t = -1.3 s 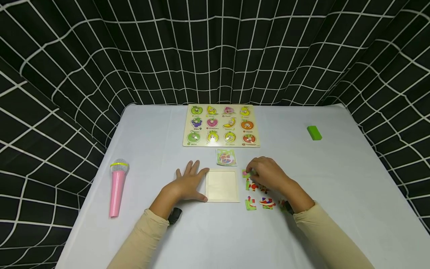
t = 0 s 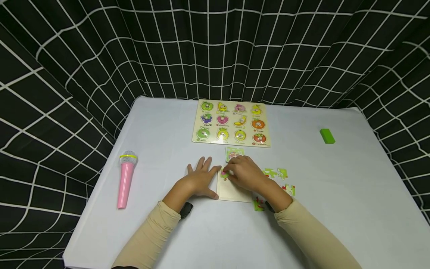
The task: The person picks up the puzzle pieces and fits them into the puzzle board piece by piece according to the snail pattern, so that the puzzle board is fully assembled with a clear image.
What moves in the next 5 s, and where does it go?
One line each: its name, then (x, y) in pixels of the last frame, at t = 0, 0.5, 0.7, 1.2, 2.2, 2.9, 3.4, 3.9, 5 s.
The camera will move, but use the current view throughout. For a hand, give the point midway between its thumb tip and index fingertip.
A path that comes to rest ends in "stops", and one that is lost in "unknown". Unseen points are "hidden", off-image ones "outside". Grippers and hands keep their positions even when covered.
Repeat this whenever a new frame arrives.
light green edge puzzle piece: (271, 173) (271, 173) (270, 173) (269, 173) (246, 174) (233, 174) stops
light green corner puzzle piece: (283, 173) (283, 173) (283, 173) (283, 173) (283, 173) (283, 173) (283, 174) (283, 175) (255, 175)
right hand: (231, 175) (232, 176) (241, 171) (275, 176) (253, 175) (239, 176) (253, 170) (288, 176) (261, 176)

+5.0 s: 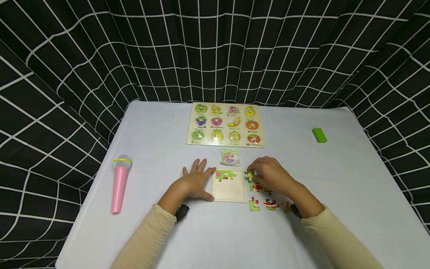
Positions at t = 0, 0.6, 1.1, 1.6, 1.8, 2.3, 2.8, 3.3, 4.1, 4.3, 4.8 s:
light green corner puzzle piece: (249, 176) (239, 176) stops
green and red edge puzzle piece: (255, 187) hidden hidden (255, 186) (255, 186) (242, 183) (222, 184) stops
right hand: (255, 176) (243, 178) (246, 178) (260, 189) (260, 189) (248, 184) (227, 184) stops

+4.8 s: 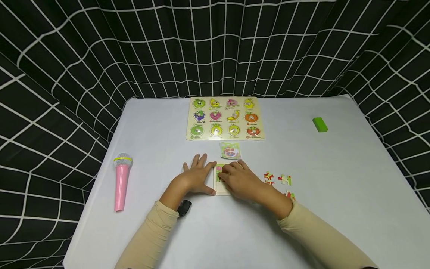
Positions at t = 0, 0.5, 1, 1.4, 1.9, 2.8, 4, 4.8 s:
red patterned center puzzle piece: (269, 179) (268, 179) (268, 179) (259, 176) (232, 178) stops
pale green edge puzzle piece with red tab: (286, 179) (286, 179) (286, 179) (286, 179) (286, 179) (286, 179) (284, 179) (267, 177)
right hand: (225, 180) (259, 176) (274, 180) (265, 178) (238, 179) (235, 179) (293, 182) (274, 178)

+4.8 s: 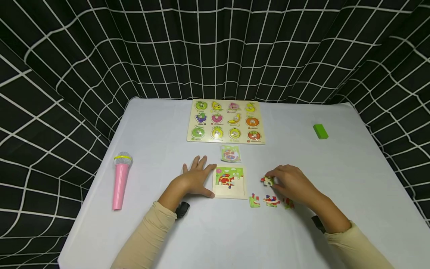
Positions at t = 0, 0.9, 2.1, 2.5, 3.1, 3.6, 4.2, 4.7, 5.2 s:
pale green edge puzzle piece with red tab: (267, 181) (239, 181) stops
green L-shaped corner puzzle piece: (254, 201) (254, 201) (255, 202) (252, 199) (222, 191) stops
right hand: (274, 183) (244, 184) (260, 205) (257, 202) (230, 193) (226, 191) (227, 194) (255, 191) (274, 204)

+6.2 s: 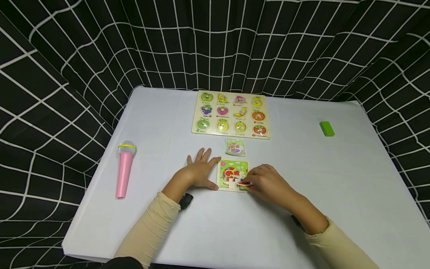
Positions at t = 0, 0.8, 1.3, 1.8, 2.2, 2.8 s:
red and blue striped puzzle piece: (245, 185) (233, 182) stops
green and red corner puzzle piece: (292, 197) (292, 197) (292, 198) (292, 198) (292, 199) (278, 192)
right hand: (251, 188) (237, 186) (250, 191) (285, 194) (297, 202) (283, 196)

